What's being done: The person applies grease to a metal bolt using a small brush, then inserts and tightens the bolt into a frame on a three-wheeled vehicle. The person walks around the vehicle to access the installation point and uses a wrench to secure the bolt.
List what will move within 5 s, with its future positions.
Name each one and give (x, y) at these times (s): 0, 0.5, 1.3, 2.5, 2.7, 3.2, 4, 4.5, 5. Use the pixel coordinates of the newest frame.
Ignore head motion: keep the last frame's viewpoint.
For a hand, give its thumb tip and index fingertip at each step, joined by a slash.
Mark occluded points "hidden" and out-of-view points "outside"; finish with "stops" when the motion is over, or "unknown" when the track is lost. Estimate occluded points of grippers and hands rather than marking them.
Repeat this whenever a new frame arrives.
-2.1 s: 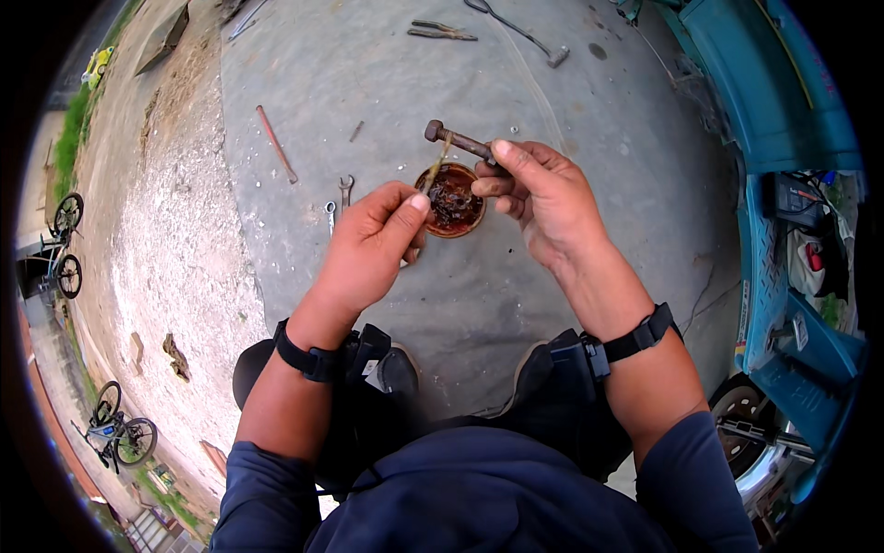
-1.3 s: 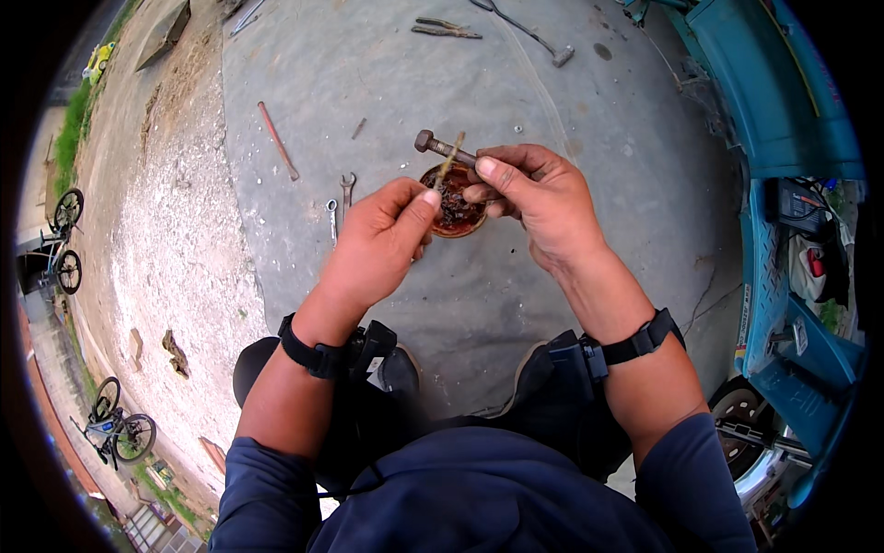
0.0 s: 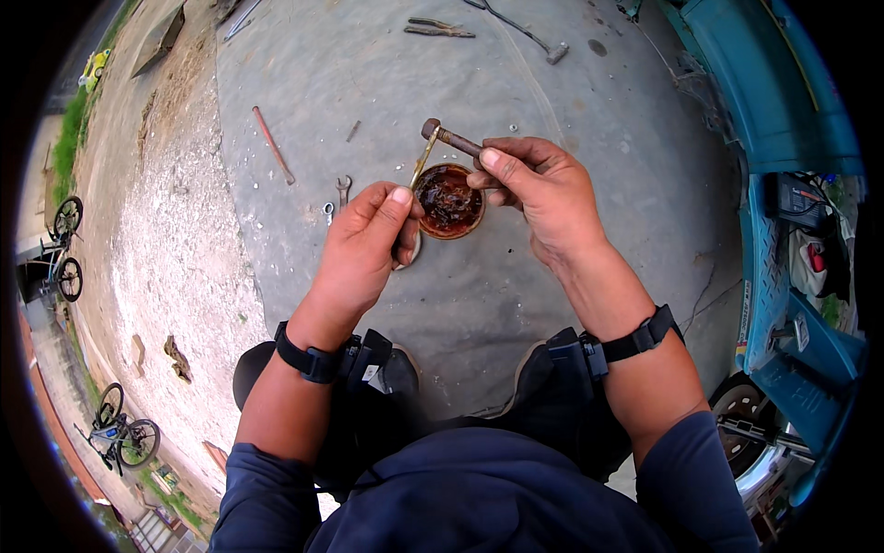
rusty metal hex bolt: (459, 142) (455, 141) (458, 143) (465, 140) (472, 139) (490, 137) (503, 126) (476, 134) (470, 137)
thin grease brush: (424, 158) (423, 160) (430, 171) (421, 176) (428, 180) (423, 204) (427, 179) (441, 154) (438, 160)
left hand: (404, 188)/(415, 213) (409, 192)/(413, 211) (420, 202)/(408, 216) (410, 206)/(394, 216) (415, 208)/(398, 214) (406, 205)/(394, 208) (403, 188)/(403, 197) (414, 172)/(415, 173) (412, 180)/(411, 184)
right hand: (490, 151)/(485, 148) (484, 155)/(486, 146) (481, 164)/(489, 146) (488, 159)/(494, 145) (498, 151)/(502, 142) (520, 140)/(516, 145) (533, 131)/(529, 138) (518, 139)/(507, 149) (513, 142)/(499, 156)

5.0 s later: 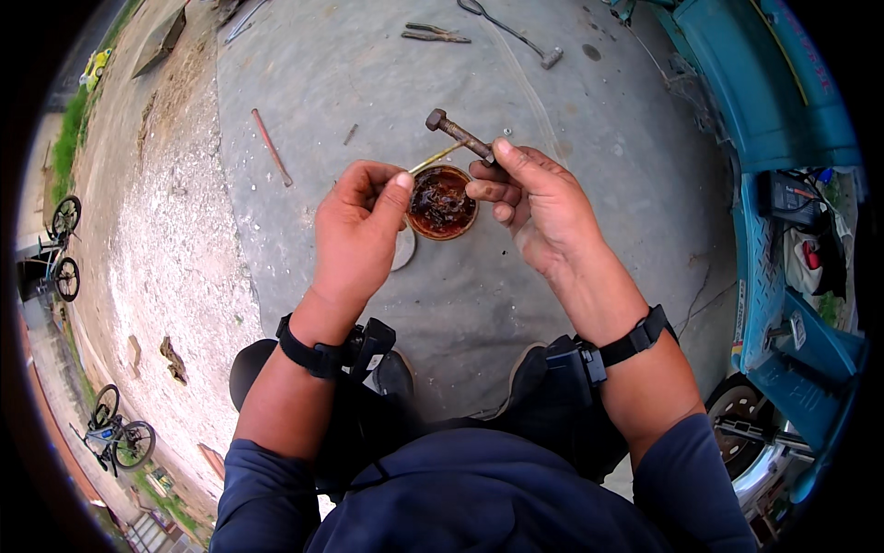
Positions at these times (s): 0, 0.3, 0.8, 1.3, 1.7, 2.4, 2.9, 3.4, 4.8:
thin grease brush: (432, 159) (430, 157) (428, 158) (421, 171) (414, 177) (421, 174) (419, 176) (412, 165) (439, 211)
right hand: (505, 142)/(492, 155) (501, 141)/(490, 157) (489, 150)/(484, 153) (479, 155)/(483, 149) (474, 164)/(480, 149) (471, 168)/(482, 152) (472, 170)/(482, 155) (477, 172)/(486, 158) (502, 143)/(497, 154)

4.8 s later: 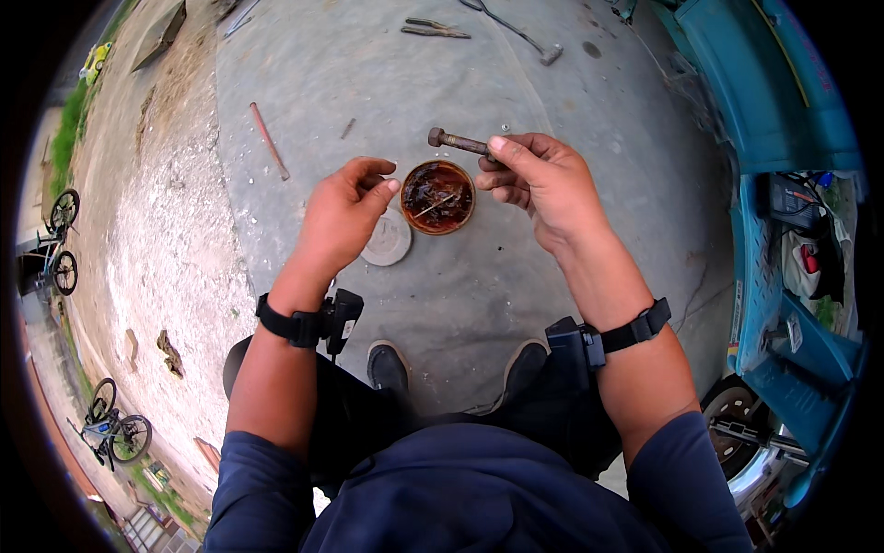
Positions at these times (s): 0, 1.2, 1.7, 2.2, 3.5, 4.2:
rusty metal hex bolt: (466, 144) (497, 138) (504, 135) (498, 136) (455, 177) (446, 176)
left hand: (392, 185)/(387, 172) (408, 212)/(408, 212) (411, 211)/(409, 208) (408, 209)/(398, 197) (428, 201)/(423, 166) (397, 163)/(410, 196)
right hand: (498, 138)/(494, 149) (537, 133)/(526, 144) (542, 133)/(531, 145) (535, 130)/(525, 145) (495, 146)/(484, 173) (487, 167)/(481, 150)

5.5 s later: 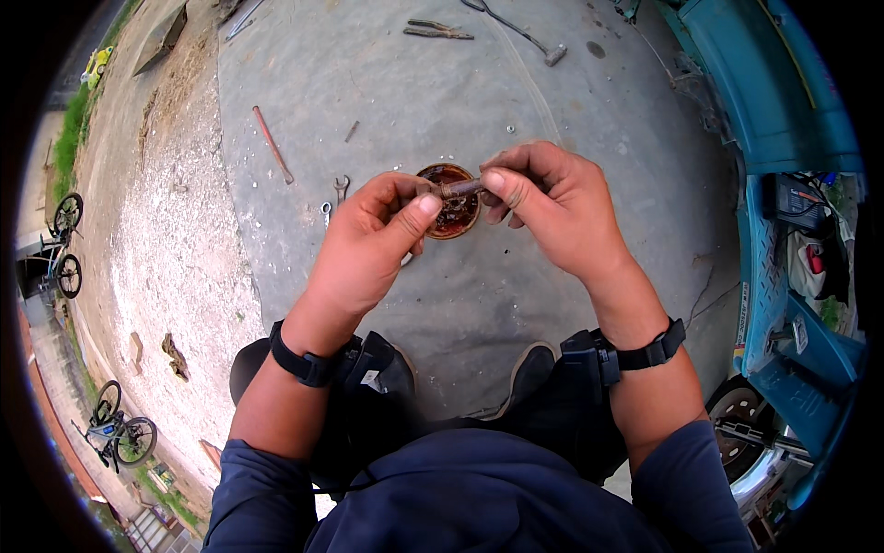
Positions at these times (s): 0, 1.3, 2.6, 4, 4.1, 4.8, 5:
right hand: (491, 176)/(488, 177) (487, 161)/(477, 172) (483, 160)/(475, 174) (478, 164)/(471, 175) (478, 164)/(472, 172) (476, 165)/(470, 178) (475, 171)/(472, 174)

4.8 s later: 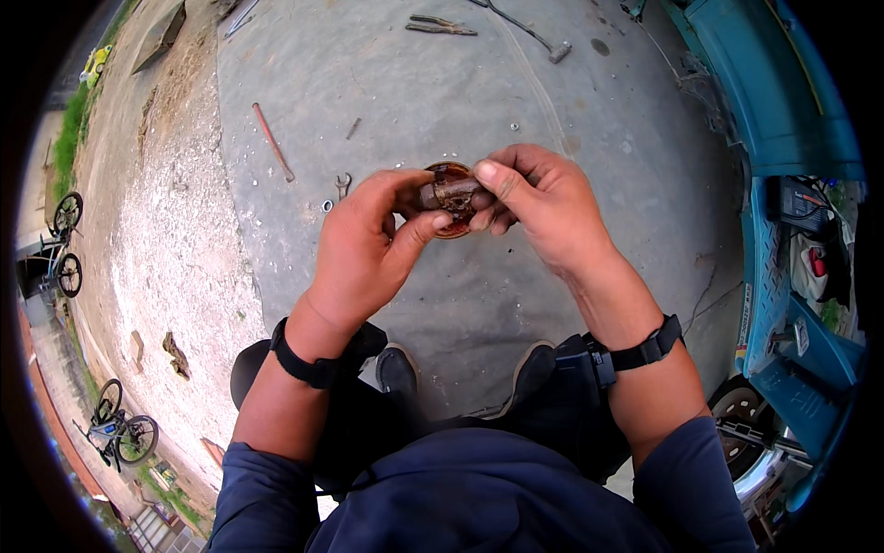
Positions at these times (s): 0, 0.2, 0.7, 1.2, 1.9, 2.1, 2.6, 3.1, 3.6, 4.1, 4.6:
rusty metal hex bolt: (454, 191) (450, 188) (455, 196) (449, 201) (451, 206) (452, 203) (444, 202) (442, 198) (439, 211) (439, 205) (444, 215)
left hand: (435, 202)/(429, 188) (421, 190)/(441, 204) (433, 211)/(430, 196) (417, 194)/(440, 220) (422, 200)/(439, 225) (430, 209)/(437, 217) (425, 221)/(416, 200) (410, 200)/(423, 218) (410, 204)/(430, 230) (426, 223)/(415, 201) (411, 205)/(437, 241)
right hand: (482, 166)/(476, 180) (482, 173)/(478, 176) (485, 170)/(474, 179) (478, 197)/(473, 176) (475, 192)/(492, 209) (477, 184)/(492, 217) (475, 170)/(479, 229) (475, 175)/(482, 223) (461, 203)/(480, 215) (475, 167)/(474, 228) (465, 204)/(480, 206)

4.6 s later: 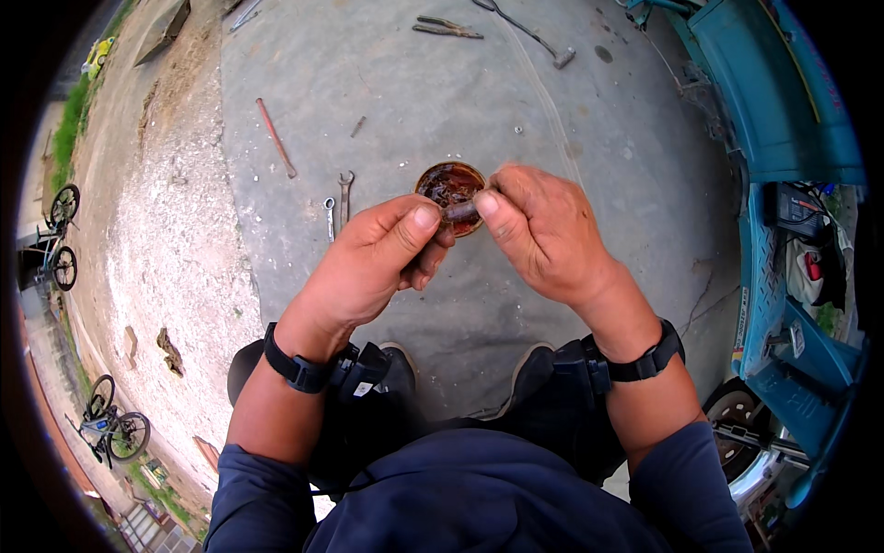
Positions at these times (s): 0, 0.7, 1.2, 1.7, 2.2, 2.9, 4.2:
rusty metal hex bolt: (459, 212) (476, 281) hidden hidden hidden hidden hidden
left hand: (427, 200)/(450, 238) (460, 313)/(448, 276) unknown
right hand: (481, 201)/(493, 204) (518, 246)/(530, 316) unknown

